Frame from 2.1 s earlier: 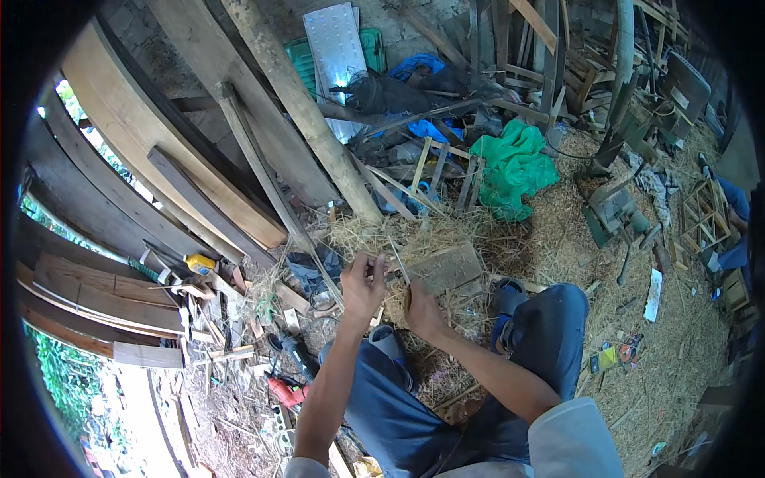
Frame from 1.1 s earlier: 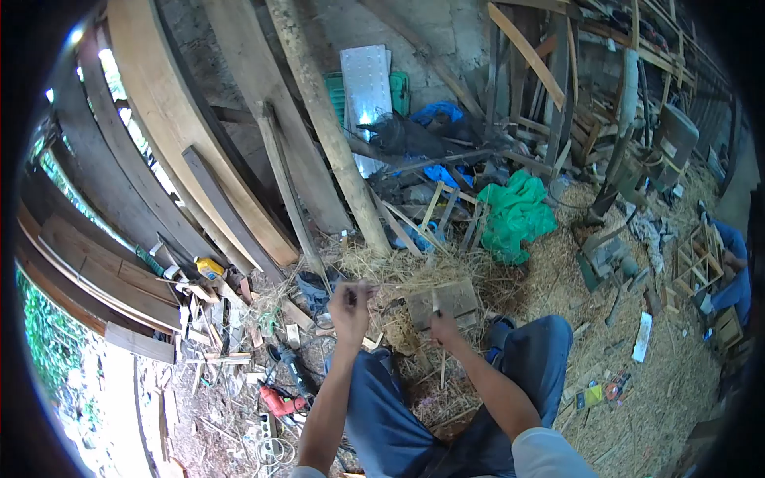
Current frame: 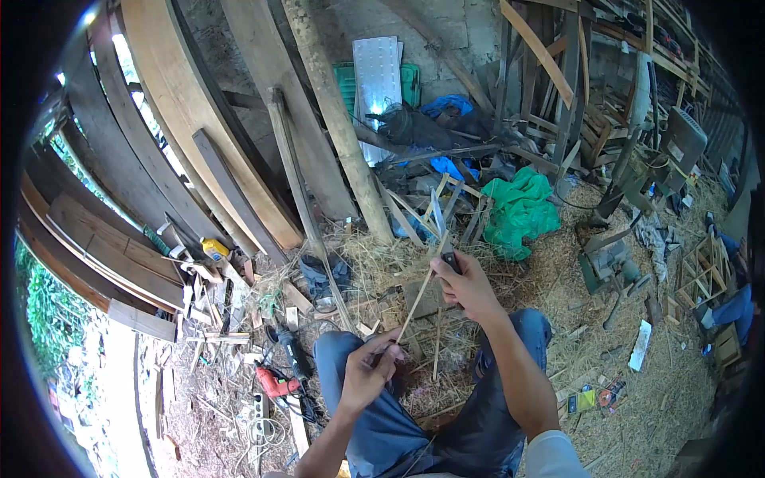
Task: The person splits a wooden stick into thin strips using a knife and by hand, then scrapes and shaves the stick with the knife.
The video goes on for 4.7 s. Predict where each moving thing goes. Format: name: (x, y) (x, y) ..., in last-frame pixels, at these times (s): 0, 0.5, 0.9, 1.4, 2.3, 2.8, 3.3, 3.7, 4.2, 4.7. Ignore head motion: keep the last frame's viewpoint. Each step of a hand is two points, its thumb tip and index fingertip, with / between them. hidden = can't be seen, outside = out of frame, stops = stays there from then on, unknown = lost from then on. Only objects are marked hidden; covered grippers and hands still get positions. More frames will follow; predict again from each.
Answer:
knife with a dark handle: (443, 237) (400, 326) (416, 284) (454, 247) (462, 244) (469, 241) (403, 311) (440, 256) (406, 311) (405, 314)
long thin wooden stick: (421, 294) (413, 268) (411, 279) (412, 293) (413, 321) (418, 322) (399, 320) (404, 331) (390, 323) (391, 324)
left hand: (395, 348)/(398, 331) (397, 336)/(403, 326) (394, 346)/(401, 334) (390, 352)/(397, 338) (410, 338)/(412, 326) (417, 331)/(426, 324) (398, 321)/(407, 315) (401, 340)/(408, 324) (387, 333)/(392, 319) (392, 335)/(394, 322)
right hand: (436, 260)/(439, 272) (412, 319)/(416, 312) (430, 288)/(433, 285) (467, 251)/(476, 251) (423, 276)/(425, 272) (431, 271)/(430, 270) (422, 298)/(423, 294) (461, 259)/(466, 257) (422, 301)/(423, 295) (417, 303)/(421, 300)

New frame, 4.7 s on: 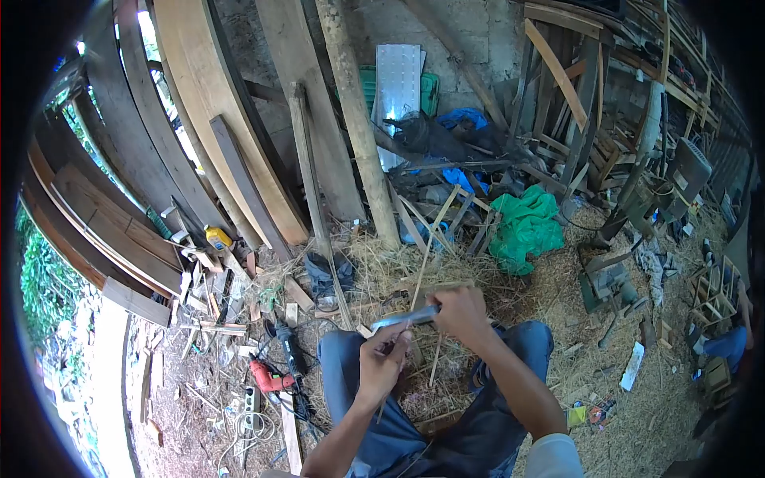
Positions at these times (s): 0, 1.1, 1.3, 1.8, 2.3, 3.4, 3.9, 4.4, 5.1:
knife with a dark handle: (418, 315) (409, 326) (427, 295) (448, 275) (407, 325) (435, 279) (424, 303) (439, 286) (416, 317)
long thin wooden stick: (408, 324) (403, 334) (403, 333) (410, 350) (401, 336) (408, 340) (406, 340) (403, 340) (399, 331)
left hand: (408, 334)/(410, 322) (401, 336)/(407, 346) (400, 340)/(408, 326) (407, 359)/(415, 348) (398, 341)/(408, 330) (407, 344)/(416, 334) (403, 345)/(413, 337) (401, 344)/(409, 335) (393, 338)/(405, 332)
right hand: (431, 306)/(434, 304) (425, 316)/(427, 311) (447, 291)/(448, 287) (461, 271)/(464, 271) (426, 315)/(428, 313) (451, 289)/(456, 285) (447, 291)/(457, 291) (446, 298)/(449, 294) (431, 311)/(435, 306)

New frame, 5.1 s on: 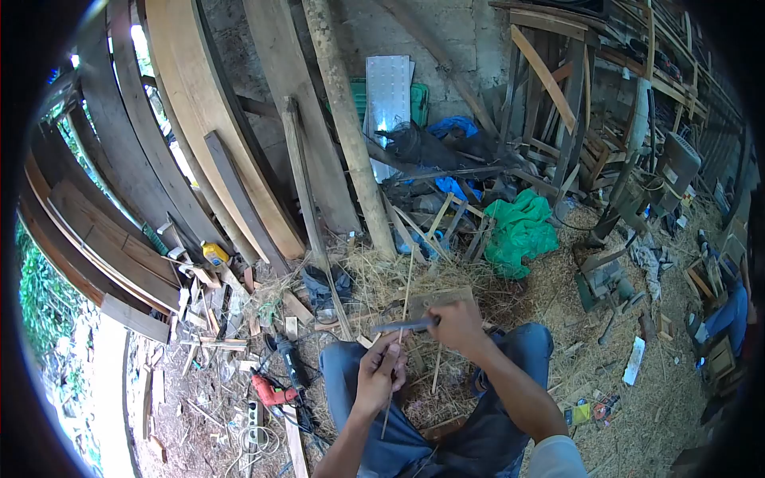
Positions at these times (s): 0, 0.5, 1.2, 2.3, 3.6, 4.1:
knife with a dark handle: (416, 324) (413, 333) (447, 288) (420, 320) (430, 315) (450, 280)
long thin wooden stick: (400, 338) (413, 346) (409, 351) (386, 333) (402, 339) (404, 354)
left hand: (396, 345)/(407, 338) (409, 354)/(418, 339) (406, 351)/(416, 344) (388, 335)/(394, 321) (404, 332)/(410, 332) (409, 347)/(415, 341)
right hand: (430, 317)/(434, 312) (428, 324)/(430, 319) (449, 294)/(456, 295) (428, 310)/(444, 316) (446, 300)/(447, 302) (466, 276)/(468, 278)

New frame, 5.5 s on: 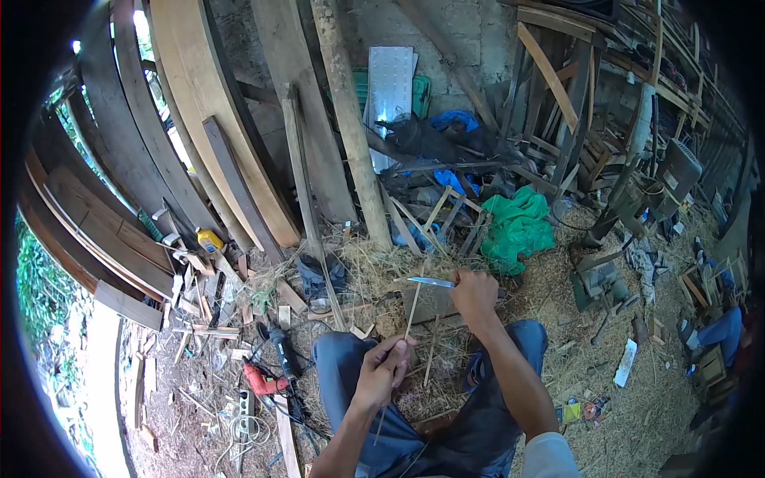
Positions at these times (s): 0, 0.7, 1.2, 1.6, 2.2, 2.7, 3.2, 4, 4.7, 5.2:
knife with a dark handle: (441, 283) (416, 312) (429, 291) (417, 312) (426, 293) (445, 266) (433, 289) (440, 280) (420, 301) (416, 314)
long thin wooden stick: (403, 349) (386, 353) (398, 353) (396, 352) (404, 371) (404, 362) (403, 351) (391, 355) (393, 359) (399, 362)
left hand: (403, 342)/(415, 343) (385, 347)/(397, 349) (397, 345)/(407, 350) (396, 341)/(407, 346) (404, 353)/(414, 360) (406, 356)/(414, 362) (403, 349)/(410, 349) (396, 347)/(403, 349) (395, 351)/(404, 357) (401, 354)/(409, 363)
right hand: (457, 279)/(459, 281) (432, 302)/(433, 300) (442, 286)/(446, 290) (432, 305)/(434, 301) (431, 302)/(432, 302) (458, 272)/(463, 270) (435, 298)/(436, 296) (456, 276)/(461, 280) (426, 303)/(429, 302) (432, 304)/(433, 302)

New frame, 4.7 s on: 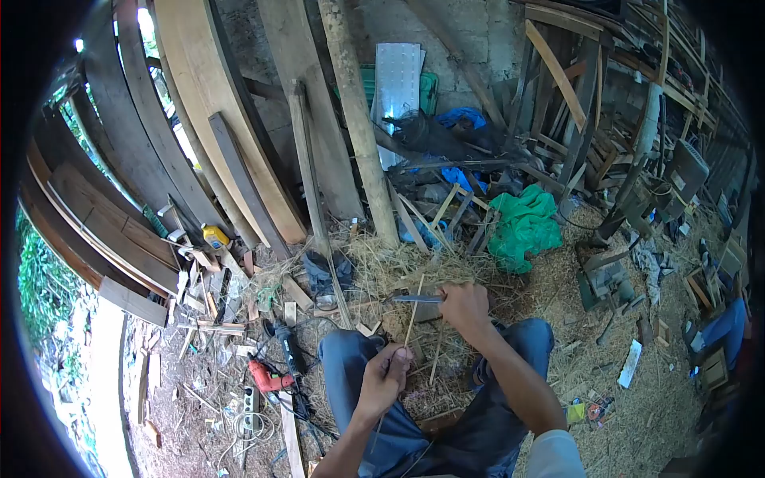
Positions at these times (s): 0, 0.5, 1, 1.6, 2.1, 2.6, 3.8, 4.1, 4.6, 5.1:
knife with a dark handle: (429, 299) (424, 312) (449, 283) (443, 270) (414, 296) (407, 298) (410, 300) (415, 294) stops
long thin wooden stick: (402, 357) (408, 361) (401, 359) (395, 343) (400, 341) (390, 336) stops
left hand: (404, 349)/(413, 356) (410, 353)/(418, 361) (399, 351)/(410, 358) (392, 339)/(406, 338) (404, 338)/(410, 345) (392, 334)/(398, 337) (394, 334)/(400, 341) (392, 330)/(398, 338) (392, 334)/(393, 329) (395, 335)/(395, 329)
right hand: (435, 301)/(437, 301) (440, 303)/(441, 301) (449, 290)/(457, 294) (445, 286)/(434, 286) (434, 304)/(434, 308) (421, 316)/(422, 315) (428, 314)/(427, 313) (421, 319)/(421, 318) (433, 306)/(432, 306) (428, 308)/(429, 312)

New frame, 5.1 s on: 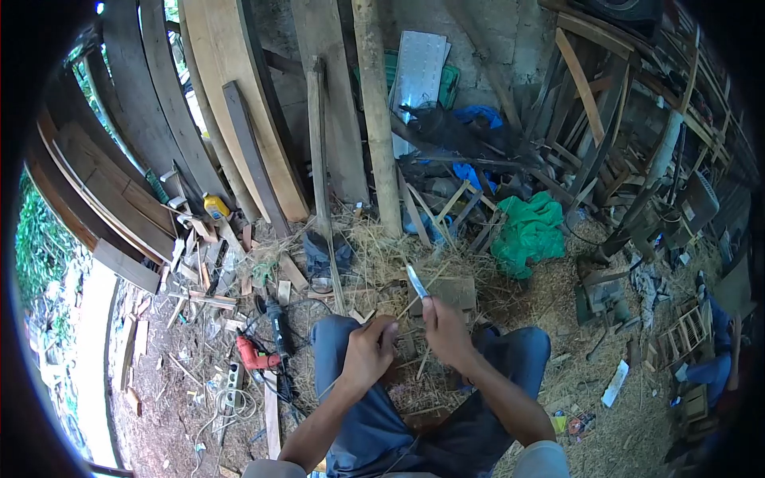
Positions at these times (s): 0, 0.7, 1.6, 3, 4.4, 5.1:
knife with a dark handle: (421, 290) (396, 308) (440, 272) (398, 307) (392, 311) (428, 282)
right hand: (431, 304)/(431, 309) (418, 316)/(418, 318) (435, 297)/(438, 307) (417, 316)/(418, 322) (412, 321)/(411, 321) (424, 319)/(420, 313)

